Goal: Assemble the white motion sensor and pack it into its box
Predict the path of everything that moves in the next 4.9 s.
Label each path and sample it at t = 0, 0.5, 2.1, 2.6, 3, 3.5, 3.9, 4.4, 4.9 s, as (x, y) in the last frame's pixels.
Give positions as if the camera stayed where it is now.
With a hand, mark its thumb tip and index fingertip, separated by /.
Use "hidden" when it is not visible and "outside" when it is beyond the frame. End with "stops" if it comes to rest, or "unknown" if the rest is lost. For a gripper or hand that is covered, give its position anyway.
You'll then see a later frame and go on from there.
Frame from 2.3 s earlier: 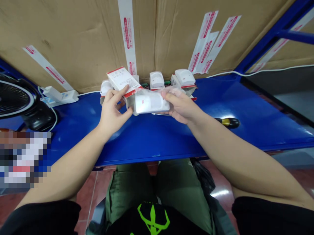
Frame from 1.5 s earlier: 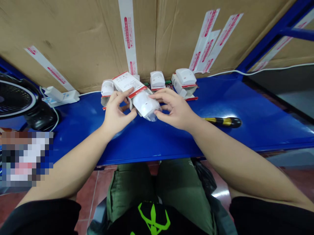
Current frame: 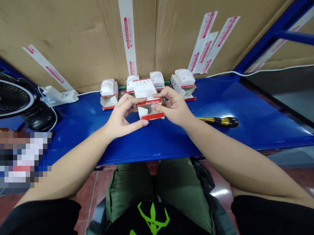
red and white product box: (148, 98) (144, 90) (79, 74) (85, 98) stops
white sensor front cover: (108, 86) (108, 86) (108, 86) (108, 86) (108, 86) (109, 85) (111, 85) (144, 110) (145, 110)
left hand: (147, 124)/(147, 101) (142, 113)/(142, 105) (72, 72)/(62, 83) (91, 99)/(78, 98) unknown
right hand: (147, 108)/(156, 101) (149, 111)/(151, 104) (156, 104)/(153, 101) (156, 104)/(156, 104) (156, 106)/(156, 105) (156, 105)/(157, 105) (157, 105)/(157, 105) (150, 117)/(149, 100) (152, 120)/(152, 102)

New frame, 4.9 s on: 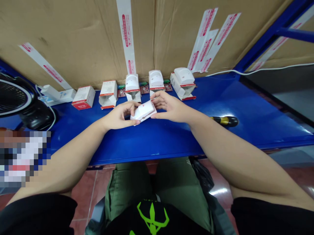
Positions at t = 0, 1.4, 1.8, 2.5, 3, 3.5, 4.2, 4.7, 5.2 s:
white sensor front cover: (143, 110) hidden hidden (100, 122) stops
white sensor back shell: (145, 116) (143, 109) (143, 110) (148, 104) (152, 119) (151, 130) stops
red circuit board with antenna: (121, 93) (121, 93) (121, 93) (121, 93) (121, 93) (121, 93) hidden hidden (139, 92)
green 9V battery: (121, 87) (121, 87) (121, 87) (121, 87) (121, 87) (121, 87) hidden hidden (140, 123)
left hand: (141, 123)/(129, 117) (129, 115)/(131, 115) (131, 115)/(131, 116) (134, 119)/(136, 122) (120, 107)/(122, 108) (107, 101)/(110, 94) (108, 104)/(110, 96) (110, 98)/(108, 88) (140, 122)/(135, 106)
right hand: (150, 120)/(151, 101) (154, 116)/(137, 112) (153, 114)/(136, 113) (156, 112)/(143, 101) (159, 126)/(154, 111) (146, 124)/(145, 116) (112, 93)/(112, 86) unknown

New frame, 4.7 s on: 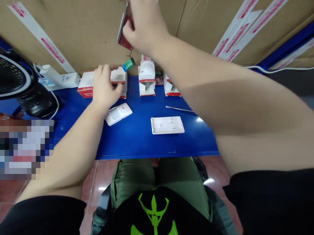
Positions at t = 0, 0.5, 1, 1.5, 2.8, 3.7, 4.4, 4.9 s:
red circuit board with antenna: hidden (176, 81) (158, 87) (187, 73) (162, 124) stops
green 9V battery: hidden (172, 119) (163, 118) (176, 112) hidden hidden (186, 121) (178, 122)
left hand: (121, 86)/(120, 74) (171, 117)/(165, 98) (165, 100)/(150, 89) (166, 107)/(158, 95) (156, 135)/(164, 114) (156, 134)/(162, 117) (154, 132)/(165, 127) (154, 132)/(163, 127)

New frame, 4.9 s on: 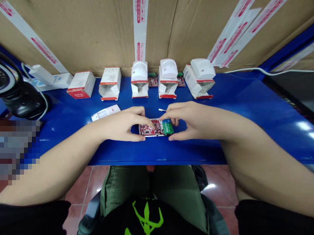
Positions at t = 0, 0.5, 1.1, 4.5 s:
right hand: (167, 137)/(160, 127) (165, 133)/(162, 128) (165, 132)/(158, 131) (168, 122)/(168, 115)

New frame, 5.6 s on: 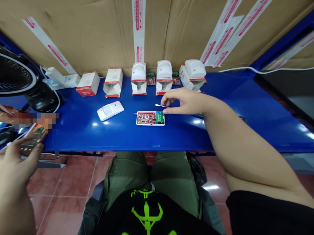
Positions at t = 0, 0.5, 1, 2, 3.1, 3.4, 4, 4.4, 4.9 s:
tiny screw: hidden hidden hidden (137, 113) (137, 113) (137, 113) (149, 102) (150, 106) (153, 107)
right hand: (161, 114)/(162, 109) (161, 114)/(161, 110) (163, 111)/(164, 106) (166, 126)/(158, 116) (160, 126)/(146, 121) (160, 127)/(148, 117) (145, 103)/(148, 108) (149, 106)/(158, 105) (151, 109)/(155, 108)

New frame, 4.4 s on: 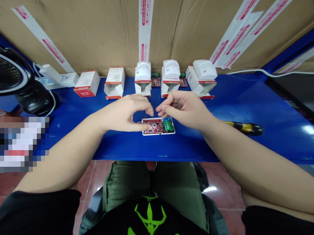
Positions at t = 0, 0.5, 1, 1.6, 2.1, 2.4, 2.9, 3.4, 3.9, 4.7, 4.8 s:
white sensor back shell: (158, 127) (158, 126) (159, 123) stops
red circuit board with antenna: (154, 127) (153, 125) (155, 121) stops
green 9V battery: (168, 125) (168, 125) (168, 126) hidden hidden hidden hidden hidden (170, 119) (170, 118) hidden
left hand: (153, 126)/(152, 119) (145, 132)/(150, 122) (150, 128)/(153, 116) (154, 128)/(154, 112) (155, 129)/(154, 112) (154, 128)/(154, 112) (154, 129)/(154, 112) (156, 129)/(154, 113) stops
right hand: (156, 111)/(166, 109) (159, 115)/(163, 113) (161, 120)/(161, 120) (156, 120)/(156, 124) (158, 120)/(156, 124) (159, 120)/(158, 124) (156, 119)/(157, 124) (158, 121)/(160, 125) (158, 122)/(164, 124) (159, 121)/(160, 124) (159, 121)/(160, 125)

